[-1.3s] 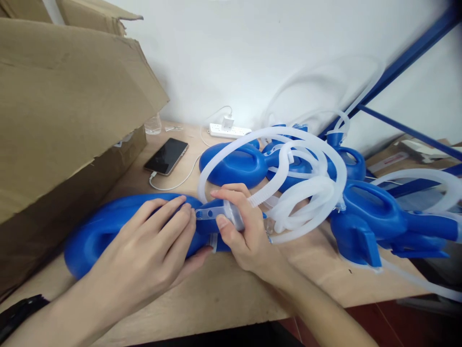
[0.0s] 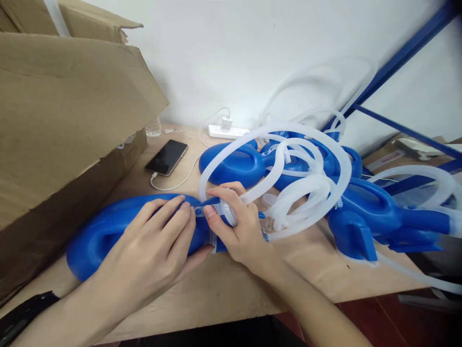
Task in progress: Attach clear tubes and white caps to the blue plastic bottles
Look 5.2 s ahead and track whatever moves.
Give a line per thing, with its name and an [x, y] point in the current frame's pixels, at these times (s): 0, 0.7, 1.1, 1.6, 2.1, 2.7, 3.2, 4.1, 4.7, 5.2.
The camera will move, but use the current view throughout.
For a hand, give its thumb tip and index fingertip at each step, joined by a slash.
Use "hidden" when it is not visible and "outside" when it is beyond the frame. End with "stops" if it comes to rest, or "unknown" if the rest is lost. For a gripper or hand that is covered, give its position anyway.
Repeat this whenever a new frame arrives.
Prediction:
large blue plastic bottle: [126, 229] [156, 273] [142, 258] [143, 259] [142, 263] [162, 266] [171, 271] [175, 274] [175, 277] [175, 280]
white bottle cap with strap: [227, 213] [232, 213] [231, 213] [231, 212] [231, 210] [239, 208] [238, 211] [237, 208] [244, 206] [244, 207]
long clear corrugated tube: [303, 129] [299, 129] [291, 130] [291, 130] [290, 134] [308, 138] [322, 141] [312, 142] stops
left hand: [214, 243]/[197, 215] [192, 220]/[197, 229] [198, 212]/[199, 216] [195, 212]/[195, 217] [203, 213]/[204, 209] [222, 220]/[226, 193] [216, 232]/[230, 191] [223, 235]/[230, 203] unknown
right hand: [206, 207]/[201, 196] [207, 211]/[212, 205] [207, 211]/[213, 206] [207, 210]/[213, 204] [204, 220]/[212, 187] [231, 230]/[228, 200] [223, 231]/[243, 212] [228, 229]/[238, 214] [229, 224]/[244, 226] [238, 233]/[243, 217]

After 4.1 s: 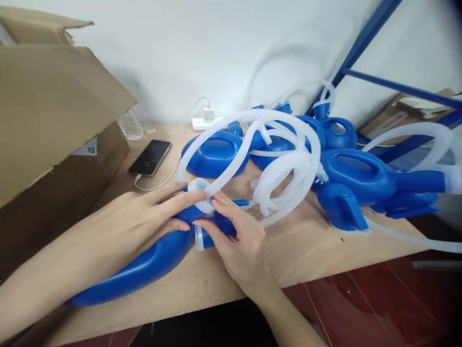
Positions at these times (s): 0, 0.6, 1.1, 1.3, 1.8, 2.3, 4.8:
large blue plastic bottle: [141, 265] [140, 268] [140, 271] [136, 249] [139, 221] [135, 212] [137, 232]
white bottle cap with strap: [201, 195] [204, 191] [207, 193] [195, 181] [188, 157] [189, 157] [180, 159]
long clear corrugated tube: [282, 117] [282, 117] [282, 117] [282, 117] [291, 116] [294, 132] hidden
blue funnel cup with hook handle: [222, 227] [222, 227] [222, 227] [223, 228] [294, 246] [237, 242] hidden
translucent round lid with strap: [199, 238] [199, 238] [199, 238] [199, 232] [284, 265] [214, 243] hidden
right hand: [200, 217]/[203, 201] [199, 212]/[210, 212] [209, 220]/[212, 204] [222, 244]/[222, 208] [288, 269]/[294, 212] [239, 252]/[251, 226] unknown

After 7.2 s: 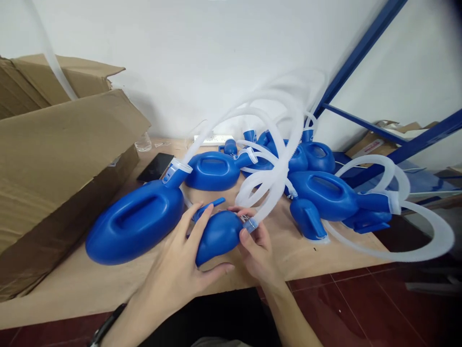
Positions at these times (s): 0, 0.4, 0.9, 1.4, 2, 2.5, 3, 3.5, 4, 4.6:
long clear corrugated tube: [278, 96] [276, 126] [271, 128] [269, 131] [270, 145] [261, 142] [272, 144] [273, 159] [276, 165] [275, 154]
blue funnel cup with hook handle: [218, 236] [203, 257] [194, 273] [209, 279] [229, 286] [228, 267] [233, 267] [237, 272] [246, 272] [246, 257]
translucent round lid with strap: hidden [165, 264] [153, 279] [172, 292] [214, 298] [215, 272] [221, 266] [226, 282] [217, 281] [219, 276]
white rim ring: hidden hidden hidden hidden hidden hidden hidden hidden [230, 270] [229, 253]
left hand: [223, 255]/[212, 206] [208, 270]/[160, 210] [165, 279]/[168, 236] [195, 249]/[197, 237] [224, 253]/[228, 247] [222, 235]/[219, 232] [218, 237]/[217, 229] [225, 242]/[214, 241] [213, 228]/[212, 235] [238, 266]/[237, 268]
right hand: [240, 228]/[234, 217] [236, 247]/[237, 247] [227, 270]/[235, 266] [267, 249]/[289, 229] [221, 268]/[220, 240] [222, 250]/[222, 245] [231, 253]/[231, 245] [233, 249]/[240, 253] [246, 245]/[260, 259] [245, 236]/[252, 244]

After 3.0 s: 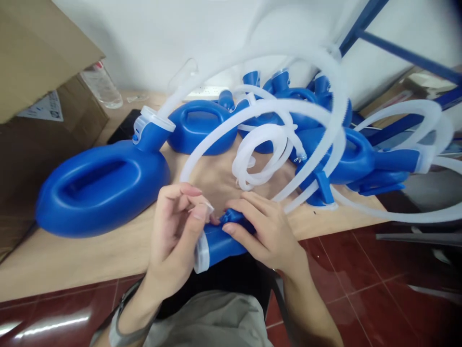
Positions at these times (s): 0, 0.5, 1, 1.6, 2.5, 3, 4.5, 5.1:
long clear corrugated tube: [296, 50] [294, 83] [299, 93] [296, 77] [308, 73] [322, 62] [319, 66] [291, 80]
blue funnel cup with hook handle: [225, 241] [231, 242] [242, 242] [242, 226] [241, 213] [240, 213] [240, 214] [236, 211]
translucent round lid with strap: [201, 251] [213, 259] [198, 259] [205, 250] [175, 207] [156, 232] stops
white rim ring: hidden hidden [222, 241] [221, 222] [221, 214] [219, 214] [212, 212] [211, 214]
left hand: [204, 206]/[202, 195] [215, 212]/[200, 211] [195, 194]/[195, 203] [232, 237]/[230, 238] [178, 221]/[188, 214] [227, 225]/[233, 224] [215, 220]/[216, 223] [222, 217]/[216, 227]
right hand: [223, 224]/[224, 213] [226, 218]/[235, 222] [243, 214]/[259, 228] [242, 203]/[250, 212] [244, 197]/[250, 197] [239, 204]/[248, 199] [233, 227]/[269, 175] [222, 218]/[236, 193]

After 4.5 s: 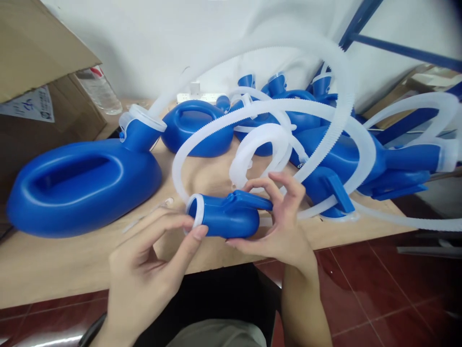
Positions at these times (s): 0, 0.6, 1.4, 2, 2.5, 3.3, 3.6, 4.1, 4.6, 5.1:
long clear corrugated tube: [303, 40] [277, 66] [291, 53] [297, 46] [290, 50] [291, 59] [292, 62] [294, 54] [285, 68] [284, 73]
blue funnel cup with hook handle: [227, 217] [227, 215] [235, 211] [235, 212] [233, 208] [235, 207] [239, 207] [244, 215] [243, 212] [242, 208]
white rim ring: [195, 215] [194, 217] [204, 214] [206, 216] [202, 212] [198, 209] [202, 210] [190, 211] [209, 227] [209, 211]
left hand: [199, 224]/[200, 228] [207, 220]/[200, 233] [215, 222]/[208, 235] [215, 223]/[214, 230] [211, 216]/[208, 224] [201, 208]/[200, 216] [209, 214]/[205, 216] [206, 218]/[201, 216] [199, 250]/[220, 242] [206, 231]/[226, 228]
right hand: [223, 233]/[260, 171] [212, 223]/[226, 194] [229, 211]/[232, 194] [232, 208]/[234, 194] [233, 207]/[233, 191] [233, 210]/[236, 187] [237, 210]/[240, 188] [239, 213]/[245, 192] [234, 214]/[248, 189] [229, 218]/[244, 184]

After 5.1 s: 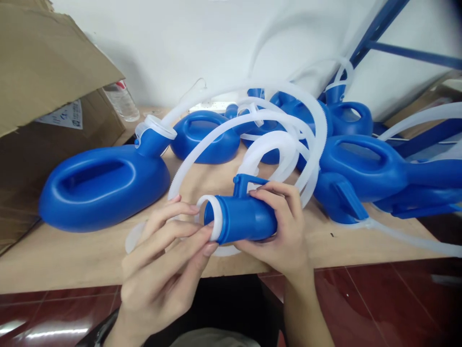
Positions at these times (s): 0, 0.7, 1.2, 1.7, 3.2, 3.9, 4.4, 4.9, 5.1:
long clear corrugated tube: [289, 89] [284, 90] [278, 96] [276, 92] [304, 67] [284, 88] [272, 90] [293, 69] [289, 71]
blue funnel cup with hook handle: [243, 218] [235, 228] [241, 229] [249, 218] [227, 256] [247, 226] [232, 220] [227, 227] [224, 230]
translucent round lid with strap: [135, 239] [135, 239] [135, 239] [135, 239] [135, 239] [146, 238] [151, 238] [152, 250] [174, 249]
white rim ring: [209, 219] [203, 234] [218, 234] [225, 217] [190, 269] [220, 229] [205, 221] [196, 231] [195, 235]
left hand: [206, 238]/[224, 237] [211, 247]/[225, 200] [259, 238]/[252, 176] [253, 266]/[242, 164] [198, 168]/[228, 201] [162, 215]/[171, 206] [170, 239]/[167, 210] [166, 245]/[164, 200] [200, 241]/[209, 201]
right hand: [231, 226]/[247, 194] [219, 238]/[236, 199] [231, 233]/[238, 201] [226, 238]/[252, 195] [231, 253]/[226, 231] [233, 235]/[241, 201] [222, 233]/[228, 197] [224, 236]/[227, 205] [225, 237]/[231, 196]

